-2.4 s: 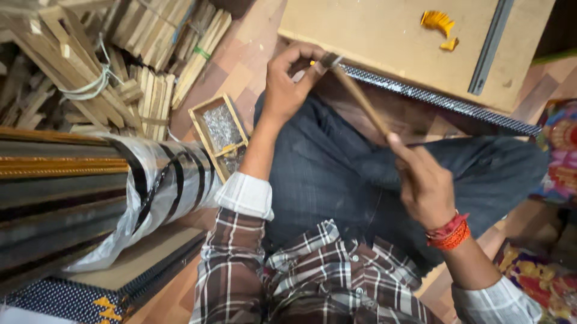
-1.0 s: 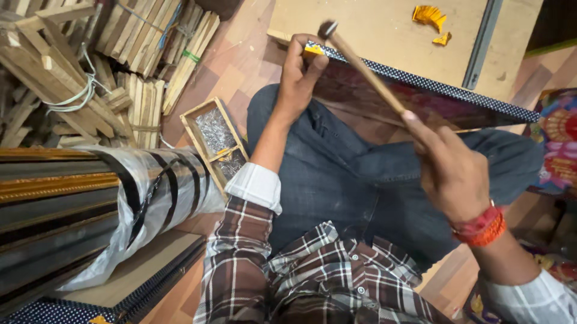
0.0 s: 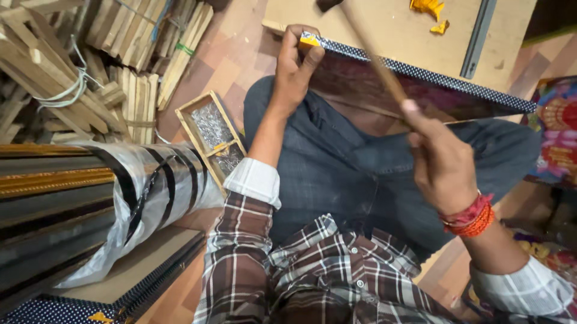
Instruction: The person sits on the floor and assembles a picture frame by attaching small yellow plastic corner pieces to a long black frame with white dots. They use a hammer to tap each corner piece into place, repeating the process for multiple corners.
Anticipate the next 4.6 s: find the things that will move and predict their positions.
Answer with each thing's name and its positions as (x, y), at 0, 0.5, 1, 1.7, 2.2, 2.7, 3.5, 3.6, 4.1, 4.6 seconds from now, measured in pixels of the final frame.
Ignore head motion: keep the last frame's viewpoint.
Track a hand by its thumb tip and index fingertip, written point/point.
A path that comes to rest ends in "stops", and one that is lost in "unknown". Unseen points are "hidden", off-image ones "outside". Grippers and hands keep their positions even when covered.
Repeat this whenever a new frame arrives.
small hammer with wooden handle: (377, 61) (368, 142) (376, 197) stops
black picture frame with white dots: (410, 88) (385, 81) (296, 66) (299, 55) (296, 56) (300, 59) (293, 53) (294, 52) (290, 50) (301, 56)
yellow plastic corner piece: (309, 40) (273, 27) (178, 8) outside outside outside outside stops
yellow plastic corner piece: (439, 28) (439, 28) (439, 28) (457, 27) (451, 33) (423, 65) (425, 66) (427, 67) (417, 72) (442, 83)
left hand: (322, 49)/(316, 36) (283, 33)/(280, 25) (282, 27)/(286, 12) (401, 84)/(393, 62) (392, 86)/(385, 70) (397, 71)/(409, 52) (385, 69)/(404, 50) (385, 69)/(405, 49) (377, 68)/(397, 58) (381, 66)/(400, 39)
right hand: (414, 135)/(408, 98) (405, 178)/(400, 156) (458, 49)/(448, 34) (448, 34)/(452, 28) (438, 33)/(450, 30) (410, 66)/(415, 54) (401, 69)/(409, 62) (404, 75)/(420, 58) (402, 75)/(409, 68) (415, 85)/(427, 80)

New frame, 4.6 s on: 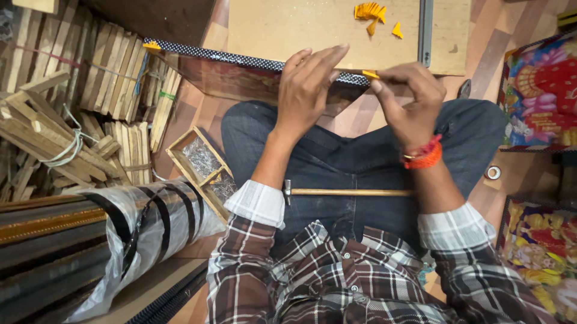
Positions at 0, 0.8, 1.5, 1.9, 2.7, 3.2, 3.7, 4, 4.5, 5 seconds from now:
small hammer with wooden handle: (356, 192) (356, 192) (356, 192) (356, 192) (384, 138) (390, 135) (413, 122) (423, 120) (407, 118) (409, 124)
yellow plastic corner piece: (152, 46) (151, 34) (150, 40) (149, 49) (157, 44) (155, 48) (152, 51) stops
yellow plastic corner piece: (371, 75) (363, 71) (361, 77) (362, 85) (357, 86) (358, 88) (360, 88) (361, 88) (360, 89) (355, 87)
left hand: (336, 71)/(344, 44) (204, 150)/(203, 145) (242, 113)/(239, 102) (355, 84)/(356, 76) (345, 87)/(349, 79) (348, 88)/(348, 81) (352, 88)/(351, 81) (353, 88)/(352, 82) (353, 89)/(350, 82) (351, 92)/(346, 61)
right hand: (372, 81)/(380, 74) (374, 78)/(376, 75) (371, 83)/(373, 79) (365, 91)/(368, 86) (384, 181)/(388, 158) (389, 179)/(395, 155) (430, 168)/(431, 145) (436, 167)/(437, 143) (430, 168)/(428, 142) (436, 172)/(436, 143)

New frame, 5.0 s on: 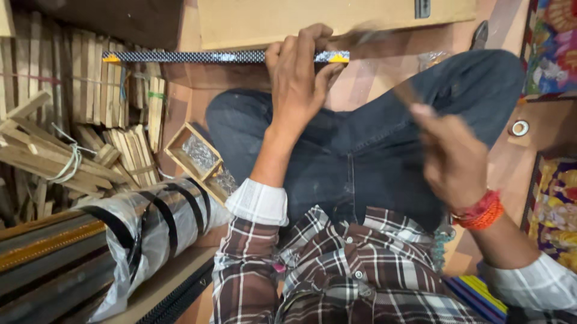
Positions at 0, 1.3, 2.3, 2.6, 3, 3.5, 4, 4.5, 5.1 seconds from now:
small hammer with wooden handle: (404, 92) (394, 100) (238, 7) outside outside outside outside (229, 36) (302, 77)
black picture frame with white dots: (230, 70) (233, 70) (383, 56) (363, 58) (364, 62) (373, 54) (377, 60) (364, 70) (365, 70)
yellow plastic corner piece: (338, 59) (340, 61) (256, 44) (232, 42) (234, 47) (241, 37) (247, 42) (256, 61) (258, 57)
left hand: (338, 63)/(324, 30) (349, 68)/(338, 50) (250, 43)/(251, 40) (213, 137)/(211, 140) (222, 144)/(219, 137) (221, 141)/(221, 138) (216, 84)/(211, 78) (249, 59)/(248, 56) (251, 57)/(251, 47)
right hand: (443, 141)/(438, 109) (424, 146)/(420, 121) (256, 55)/(270, 41) (250, 48)/(269, 35) (248, 51)/(268, 39) (258, 41)/(280, 30) (268, 47)/(287, 35) (304, 78)/(286, 24) (412, 108)/(378, 77)

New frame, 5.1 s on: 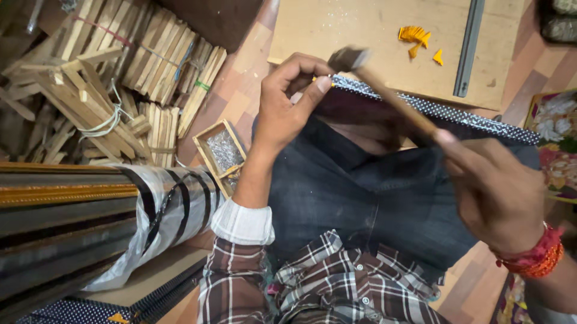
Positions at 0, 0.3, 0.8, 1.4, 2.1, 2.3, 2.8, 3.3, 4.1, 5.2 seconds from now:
small hammer with wooden handle: (404, 109) (431, 99) (401, 106) (399, 103) (386, 98) (396, 103) (369, 218) (387, 219) stops
black picture frame with white dots: (424, 121) (417, 114) (420, 110) (420, 108) (422, 105) (424, 103) (310, 84) (317, 77) (314, 72) (311, 68)
yellow plastic corner piece: (332, 83) (321, 76) (333, 74) (332, 72) (331, 70) (333, 67) (206, 34) (233, 28) (231, 23) (230, 19)
yellow plastic corner piece: (438, 58) (438, 58) (438, 58) (438, 58) (438, 58) (438, 58) (438, 58) (436, 59) (425, 70) (422, 79)
left hand: (327, 81)/(327, 73) (332, 81)/(323, 47) (343, 86)/(325, 59) (342, 84)/(316, 56) (343, 80)/(317, 56) (344, 80)/(319, 53) (220, 28)/(218, 18) (413, 108)/(419, 83) (400, 75)/(418, 56) (397, 81)/(414, 65)
right hand: (457, 164)/(444, 129) (467, 160)/(468, 133) (462, 158)/(453, 124) (467, 158)/(458, 118) (457, 151)/(436, 114) (466, 158)/(446, 123) (396, 219)/(395, 209) (431, 60)/(441, 57) (420, 70)/(435, 66) (422, 85)/(434, 82)

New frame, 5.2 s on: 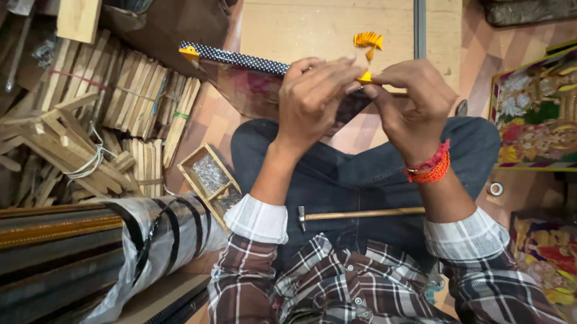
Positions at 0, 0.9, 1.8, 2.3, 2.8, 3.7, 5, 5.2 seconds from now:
small hammer with wooden handle: (368, 213) (368, 213) (368, 213) (368, 213) (375, 215) (437, 126) (417, 113) (422, 113)
black picture frame with white dots: (270, 83) (290, 84) (291, 88) (271, 81) stops
yellow plastic corner piece: (188, 50) hidden hidden (190, 33) (192, 34) (190, 38) hidden hidden
yellow plastic corner piece: (365, 77) (365, 71) (362, 86) (371, 95) (380, 92) (375, 100) (368, 98) (369, 98)
left hand: (351, 82)/(361, 65) (219, 173)/(220, 169) (236, 131)/(231, 121) (360, 102)/(359, 93) (355, 106)/(357, 96) (356, 107)/(352, 93) (358, 108)/(355, 67) (360, 109)/(357, 65)
right hand: (374, 83)/(382, 78) (383, 79)/(391, 76) (371, 95)/(381, 95) (364, 106)/(372, 102) (378, 227)/(360, 207) (469, 174)/(468, 155) (465, 165)/(452, 138) (464, 159)/(452, 133)

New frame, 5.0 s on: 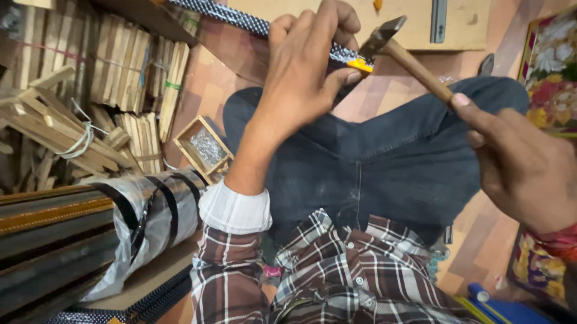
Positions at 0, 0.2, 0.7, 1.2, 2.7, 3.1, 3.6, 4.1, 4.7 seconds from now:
small hammer with wooden handle: (426, 77) (431, 78) (430, 103) (485, 46) (271, 26) (270, 30) (313, 79) (297, 95) (282, 89)
black picture frame with white dots: (257, 43) (257, 45) (256, 41) (345, 51) (371, 75) (374, 77) (377, 78) (349, 87) (339, 85)
yellow plastic corner piece: (360, 65) (361, 64) (358, 62) outside (268, 64) (260, 68) (258, 69) hidden hidden
left hand: (358, 73)/(351, 22) (360, 75)/(354, 20) (373, 82)/(355, 49) (247, 1)/outside (220, 109)/(217, 101) (268, 63)/(268, 60) (267, 65)/(267, 63) (250, 79)/(246, 69) (253, 81)/(242, 63)
right hand: (481, 137)/(467, 106) (480, 130)/(467, 100) (465, 152)/(460, 124) (445, 137)/(473, 97) (282, 72)/(294, 61) (277, 71)/(284, 58) (363, 114)/(345, 91) (352, 134)/(324, 102) (344, 135)/(313, 96)

